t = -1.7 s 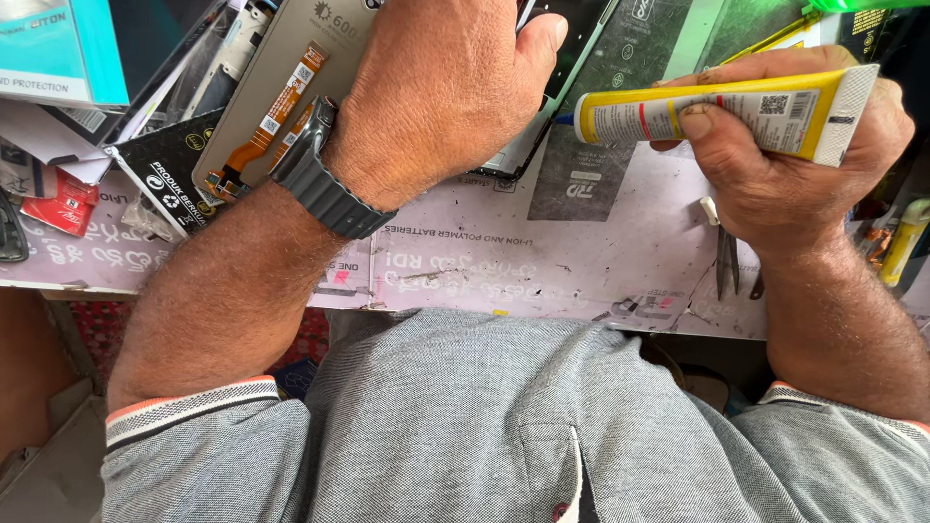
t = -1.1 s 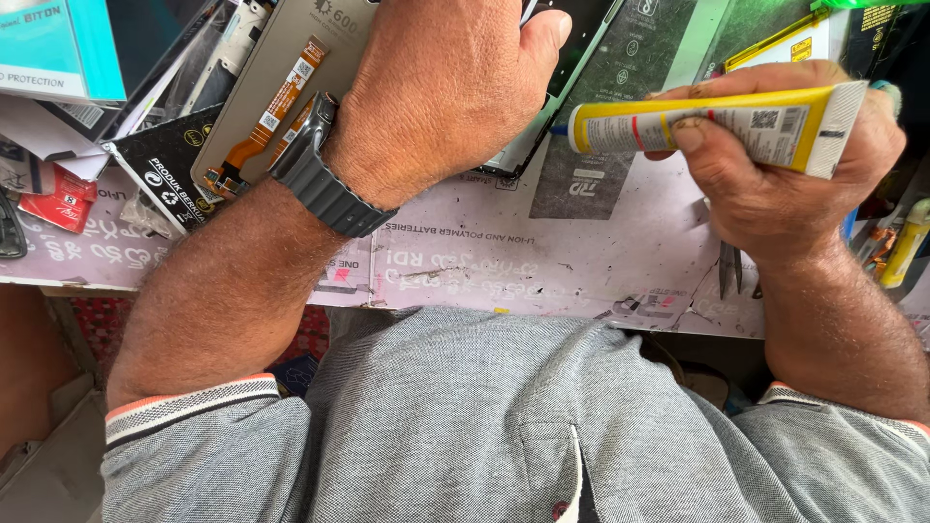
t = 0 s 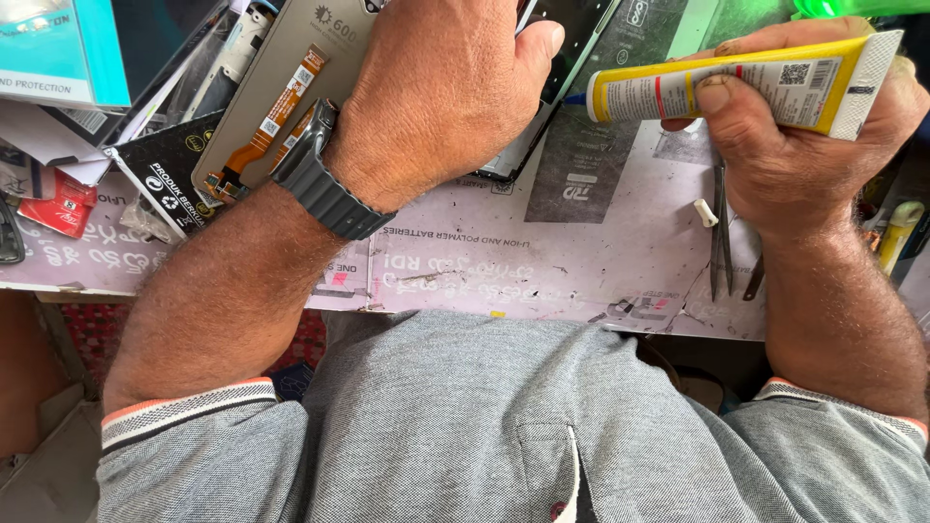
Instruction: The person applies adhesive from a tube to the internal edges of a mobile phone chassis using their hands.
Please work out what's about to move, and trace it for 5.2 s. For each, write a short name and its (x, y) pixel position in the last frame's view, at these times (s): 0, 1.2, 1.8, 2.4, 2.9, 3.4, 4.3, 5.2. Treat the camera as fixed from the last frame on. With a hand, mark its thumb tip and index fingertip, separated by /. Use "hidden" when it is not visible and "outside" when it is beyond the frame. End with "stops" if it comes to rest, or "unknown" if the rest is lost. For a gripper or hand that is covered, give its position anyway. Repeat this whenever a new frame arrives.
yellow adhesive tube: (738, 87) (757, 75) (763, 72) (766, 66) (774, 55) (782, 47) (804, 28) (824, 16)
black phone chassis: (555, 70) (558, 70) (560, 69) (560, 67) (562, 59) (563, 54) (564, 50) (562, 42)
left hand: (541, 29)/(511, 32) (550, 34)/(527, 8) (552, 31)/(527, 11) (555, 30)/(526, 12) (548, 33)/outside (549, 30)/outside (557, 25)/outside (557, 36)/outside
right hand: (712, 97)/(734, 72) (732, 79)/(753, 58) (737, 76)/(758, 55) (748, 70)/(770, 48) (761, 58)/(783, 38) (774, 51)/(787, 31) (790, 28)/(802, 12) (811, 23)/outside

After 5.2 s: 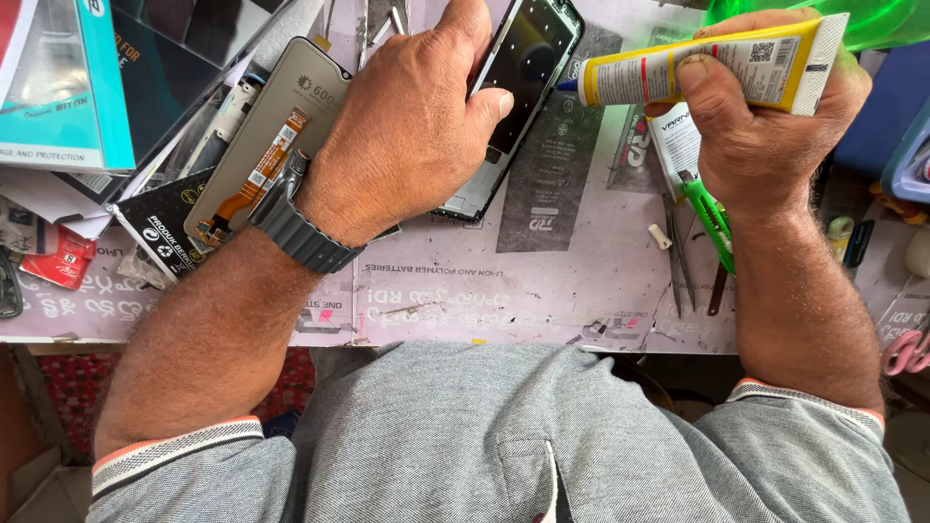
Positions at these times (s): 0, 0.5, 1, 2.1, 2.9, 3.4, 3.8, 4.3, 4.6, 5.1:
yellow adhesive tube: (709, 68) (718, 66) (729, 57) (696, 104) (694, 111) (717, 84) (716, 81) (713, 88) (715, 88) (730, 74)
black phone chassis: (504, 100) (504, 101) (502, 106) (503, 121) stops
left hand: (500, 96)/(480, 36) (498, 99)/(482, 27) (493, 105)/(475, 65) (496, 103)/(494, 60) (492, 108)/(498, 53) (494, 106)/(498, 53) (494, 107)/(490, 50) (496, 107)/(498, 38) (495, 107)/(486, 52) (494, 105)/(477, 61)
right hand: (700, 74)/(714, 53) (710, 72)/(723, 56) (719, 57)/(726, 49) (685, 100)/(693, 84) (684, 111)/(697, 90) (701, 89)/(712, 73) (708, 80)/(717, 68) (701, 89)/(711, 71) (707, 88)/(717, 72) (715, 70)/(722, 62)

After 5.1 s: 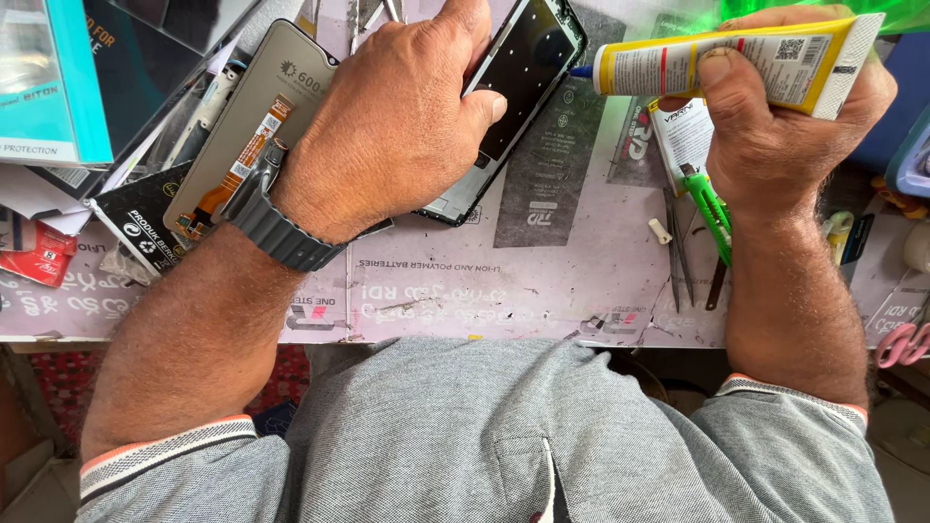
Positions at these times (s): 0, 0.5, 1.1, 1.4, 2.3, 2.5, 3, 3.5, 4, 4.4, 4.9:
yellow adhesive tube: (734, 65) (730, 70) (754, 54) (755, 55) (738, 66) (737, 67) (734, 65) (729, 73) (733, 66) (728, 78) (730, 74)
left hand: (490, 93)/(473, 47) (494, 97)/(468, 59) (495, 98)/(467, 71) (495, 95)/(466, 70) (495, 95)/(489, 47) (493, 98)/(489, 50) (496, 101)/(488, 55) (492, 96)/(487, 59) (494, 99)/(487, 57) (493, 98)/(487, 55) (495, 102)/(481, 79)
right hand: (719, 61)/(726, 52) (724, 62)/(734, 50) (743, 50)/(757, 35) (742, 50)/(762, 34) (728, 62)/(738, 44) (725, 63)/(737, 46) (721, 63)/(744, 46) (712, 72)/(733, 51) (720, 68)/(751, 45) (716, 83)/(745, 53) (716, 75)/(746, 57)

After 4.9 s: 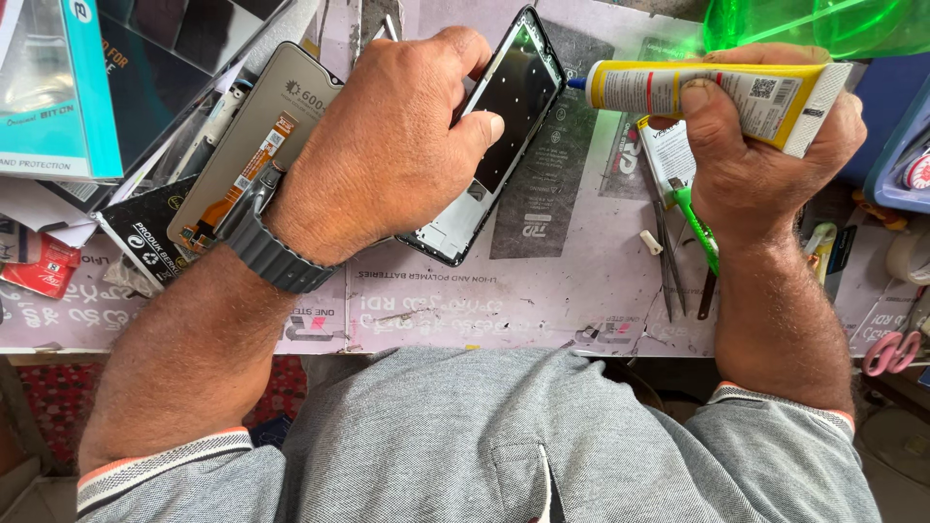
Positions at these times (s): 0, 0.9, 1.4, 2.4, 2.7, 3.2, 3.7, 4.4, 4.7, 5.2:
yellow adhesive tube: (712, 93) (699, 112) (697, 120) (702, 111) (700, 100) (702, 116) (700, 128) (697, 100) stops
black phone chassis: (485, 134) (472, 152) (473, 153) stops
left hand: (488, 118)/(475, 96) (478, 117)/(472, 103) (480, 118)/(470, 107) (482, 117)/(471, 111) (481, 122)/(468, 124) (478, 121)/(467, 118) (478, 120)/(466, 115) (479, 123)/(467, 119) stops
right hand: (699, 94)/(727, 77) (679, 109)/(705, 90) (678, 117)/(702, 98) (686, 110)/(706, 90) (688, 104)/(712, 88) (682, 120)/(704, 95) (679, 127)/(702, 109) (687, 101)/(702, 84) (676, 92)/(703, 79) (685, 99)/(701, 80)

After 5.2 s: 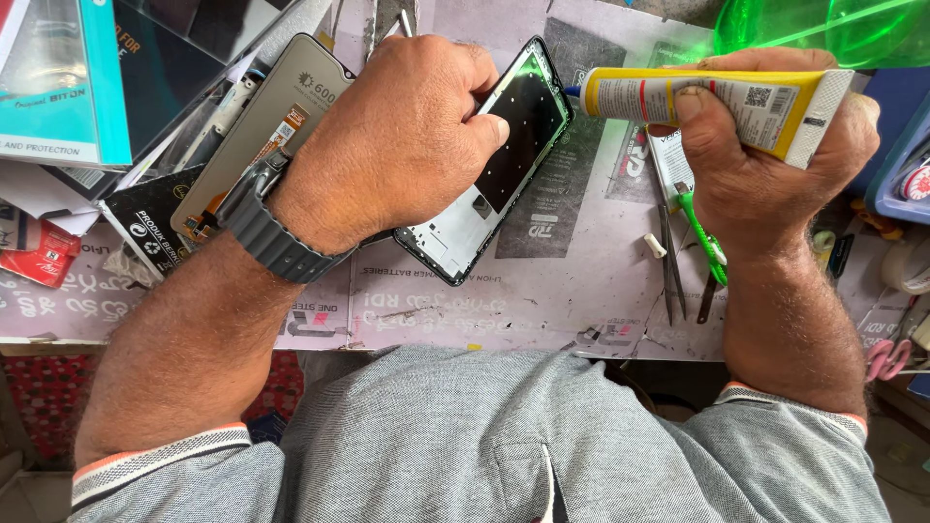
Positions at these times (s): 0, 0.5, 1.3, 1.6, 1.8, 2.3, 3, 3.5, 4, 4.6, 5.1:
yellow adhesive tube: (712, 103) (712, 101) (708, 112) (704, 103) (704, 108) (706, 108) (701, 111) (693, 157) stops
black phone chassis: (485, 160) (486, 157) (485, 158) (484, 159) (483, 160) (485, 159) (482, 165) (476, 194) stops
left hand: (496, 122)/(480, 123) (495, 121)/(485, 121) (492, 119)/(480, 121) (492, 124)/(484, 121) (492, 122)/(479, 122) (496, 120)/(482, 123) (492, 129)/(475, 133) (485, 151)/(466, 158) stops
right hand: (700, 106)/(717, 88) (702, 106)/(716, 84) (688, 112)/(713, 91) (693, 106)/(709, 85) (693, 103)/(713, 85) (685, 103)/(711, 89) (686, 114)/(711, 95) (671, 155)/(700, 136) (666, 156)/(698, 132) (676, 164)/(700, 132) (663, 159)/(696, 133)

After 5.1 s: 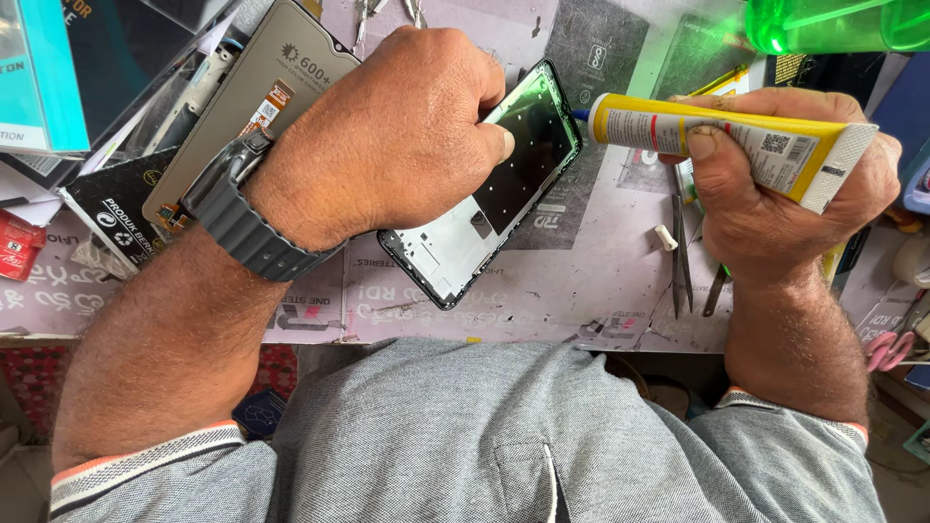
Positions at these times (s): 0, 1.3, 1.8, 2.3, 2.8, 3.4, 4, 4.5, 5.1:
yellow adhesive tube: (725, 141) (725, 145) (726, 142) (728, 132) (730, 129) (729, 125) (726, 115) (723, 122) (727, 126)
right hand: (693, 143)/(732, 115) (702, 150)/(735, 118) (703, 143)/(738, 111) (697, 138)/(740, 105) (704, 136)/(743, 102) (696, 131)/(734, 96) stops

